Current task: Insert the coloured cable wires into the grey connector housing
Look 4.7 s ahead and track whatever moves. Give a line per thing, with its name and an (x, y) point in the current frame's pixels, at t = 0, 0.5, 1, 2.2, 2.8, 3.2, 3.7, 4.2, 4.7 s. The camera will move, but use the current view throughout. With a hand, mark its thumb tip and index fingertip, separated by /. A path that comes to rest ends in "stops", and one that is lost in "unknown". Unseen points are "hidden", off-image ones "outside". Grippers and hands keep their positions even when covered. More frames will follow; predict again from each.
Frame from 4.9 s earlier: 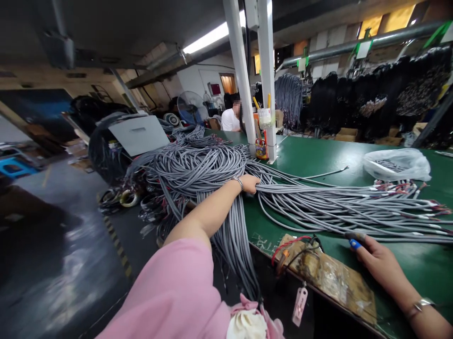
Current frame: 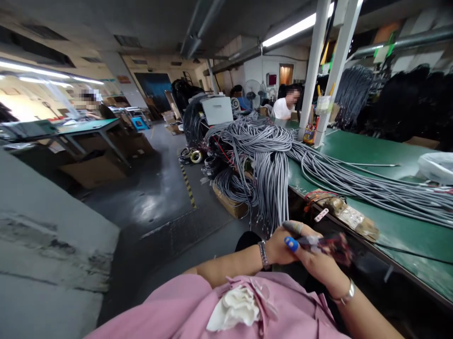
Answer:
bunch of grey cables with coloured wire ends: (311, 245) (272, 200) (272, 202) (239, 201) (277, 215) (281, 209) (283, 216) (294, 227) (285, 218)
left hand: (311, 251)/(316, 245) (287, 204)/(284, 208) (293, 218)/(295, 201) (253, 198)/(257, 204) (293, 221)/(291, 229) (300, 214)/(299, 214) (302, 222)/(301, 223) (307, 244)/(304, 242) (302, 226)/(300, 233)
right hand: (287, 242)/(284, 226) (285, 232)/(287, 212) (288, 220)/(283, 213) (311, 244)/(302, 242) (307, 241)/(303, 237) (310, 248)/(305, 259) (304, 240)/(299, 236) (307, 231)/(305, 233) (308, 229)/(306, 235)

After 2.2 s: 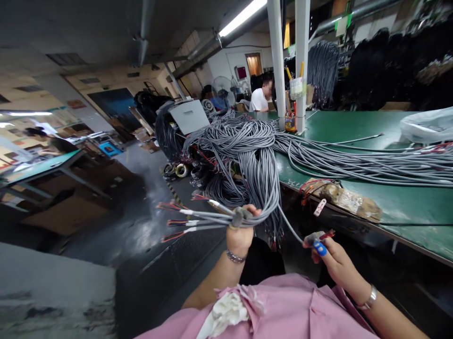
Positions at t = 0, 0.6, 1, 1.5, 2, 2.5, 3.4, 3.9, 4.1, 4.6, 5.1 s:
bunch of grey cables with coloured wire ends: (226, 218) (273, 220) (276, 213) (280, 221) (294, 230) (283, 221) (290, 224) (288, 221) (292, 227) (294, 227) (284, 223)
left hand: (241, 211)/(248, 216) (292, 224)/(292, 232) (297, 217)/(297, 214) (302, 225)/(301, 224) (312, 246)/(308, 242) (303, 226)/(302, 234) (309, 233)/(304, 238) (307, 228)/(303, 237) (311, 237)/(305, 240) (313, 239)/(306, 242) (301, 228)/(300, 237)
right hand: (316, 245)/(306, 243) (311, 241)/(306, 235) (316, 248)/(313, 260) (308, 242)/(302, 239) (308, 230)/(308, 232) (310, 228)/(309, 234) (306, 225)/(307, 230) (308, 224)/(305, 224) (306, 222)/(305, 227) (306, 220)/(306, 225) (309, 224)/(305, 225)

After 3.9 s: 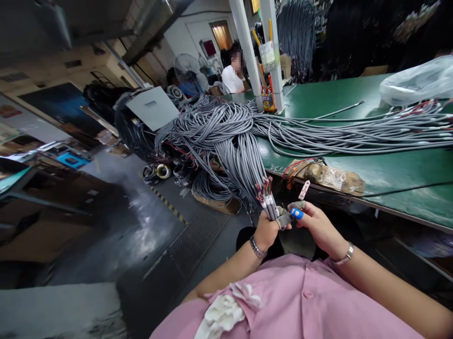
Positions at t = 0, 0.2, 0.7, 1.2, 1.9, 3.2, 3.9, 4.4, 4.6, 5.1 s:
bunch of grey cables with coloured wire ends: (273, 211) (277, 216) (279, 216) (268, 214) (267, 213) (263, 215) (268, 217) (266, 216) (263, 215) (265, 218)
left hand: (293, 216)/(290, 225) (298, 223)/(292, 227) (300, 225)/(294, 229) (287, 215)/(287, 224) (286, 214)/(285, 224) (283, 217)/(282, 227) (289, 220)/(285, 227) (285, 217)/(284, 226) stops
right hand: (292, 211)/(290, 211) (290, 210)/(291, 214) (291, 207)/(292, 211) (294, 211)/(291, 212) (292, 211)/(289, 209) (287, 212)/(286, 212) (289, 212)/(291, 217) (298, 208)/(300, 215) (295, 212)/(292, 208) (289, 217)/(291, 209)

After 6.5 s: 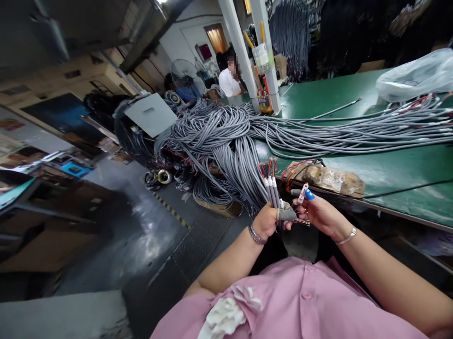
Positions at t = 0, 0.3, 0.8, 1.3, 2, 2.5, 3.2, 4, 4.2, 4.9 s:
bunch of grey cables with coloured wire ends: (275, 199) (279, 192) (283, 191) (277, 204) (281, 196) (278, 208) stops
left hand: (296, 214)/(291, 218) (297, 209)/(293, 213) (300, 212)/(296, 214) (299, 218)/(293, 223) (300, 211)/(297, 217) (301, 218)/(295, 226) (300, 208)/(299, 221) stops
right hand: (305, 192)/(298, 198) (313, 187)/(301, 197) (311, 182)/(300, 192) (312, 185)/(299, 193) (309, 184)/(297, 193) (314, 186)/(300, 195) (308, 185)/(299, 192) (311, 184)/(300, 191) (315, 184)/(299, 192) (309, 186)/(299, 193)

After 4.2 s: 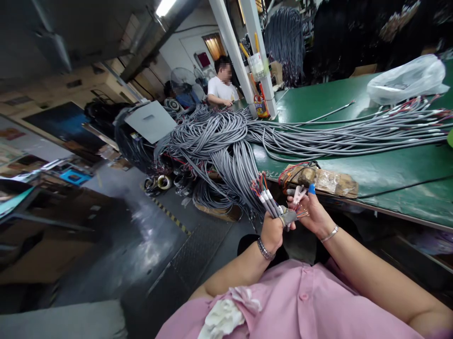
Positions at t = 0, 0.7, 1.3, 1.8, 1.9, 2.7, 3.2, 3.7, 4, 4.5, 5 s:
bunch of grey cables with coloured wire ends: (273, 207) (272, 208) (268, 209) (271, 209) (271, 209) (282, 220) (274, 214) (265, 214) (263, 212) (267, 212) (267, 213)
left hand: (294, 213)/(292, 225) (294, 209)/(293, 221) (290, 209)/(291, 222) (292, 209)/(291, 220) (292, 210)/(291, 220) (302, 230)/(299, 229) (296, 220)/(295, 226) (285, 216)/(287, 223) stops
right hand: (310, 186)/(295, 194) (303, 188)/(294, 195) (305, 190)/(297, 194) (302, 188)/(297, 191) (304, 188)/(297, 192) (290, 218)/(291, 221) (294, 216)/(294, 219) (288, 214)/(291, 217) (290, 215)/(293, 220) (295, 211)/(295, 215) (294, 209)/(298, 213)

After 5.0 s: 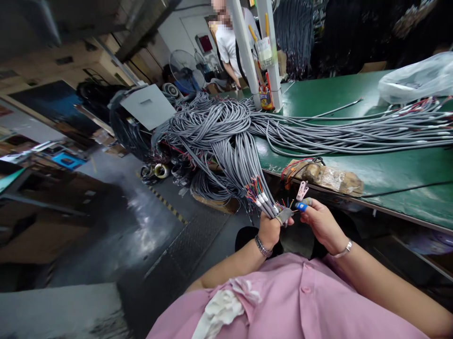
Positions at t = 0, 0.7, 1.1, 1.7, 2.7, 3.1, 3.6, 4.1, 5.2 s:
bunch of grey cables with coloured wire ends: (269, 207) (269, 206) (271, 195) (278, 191) (276, 201) (275, 202) (273, 203) (272, 207) (278, 212)
left hand: (289, 210)/(290, 218) (290, 209)/(289, 216) (293, 209)/(290, 214) (299, 209)/(297, 212) (298, 207)/(298, 215) (298, 208)/(297, 219) (296, 205)/(297, 214) (293, 208)/(294, 217) (302, 219)/(299, 224)
right hand: (298, 205)/(301, 209) (298, 206)/(299, 211) (307, 189)/(299, 196) (310, 183)/(298, 191) (308, 183)/(298, 189) (313, 184)/(299, 190) (308, 184)/(299, 190) (312, 187)/(298, 197) (295, 210)/(296, 214)

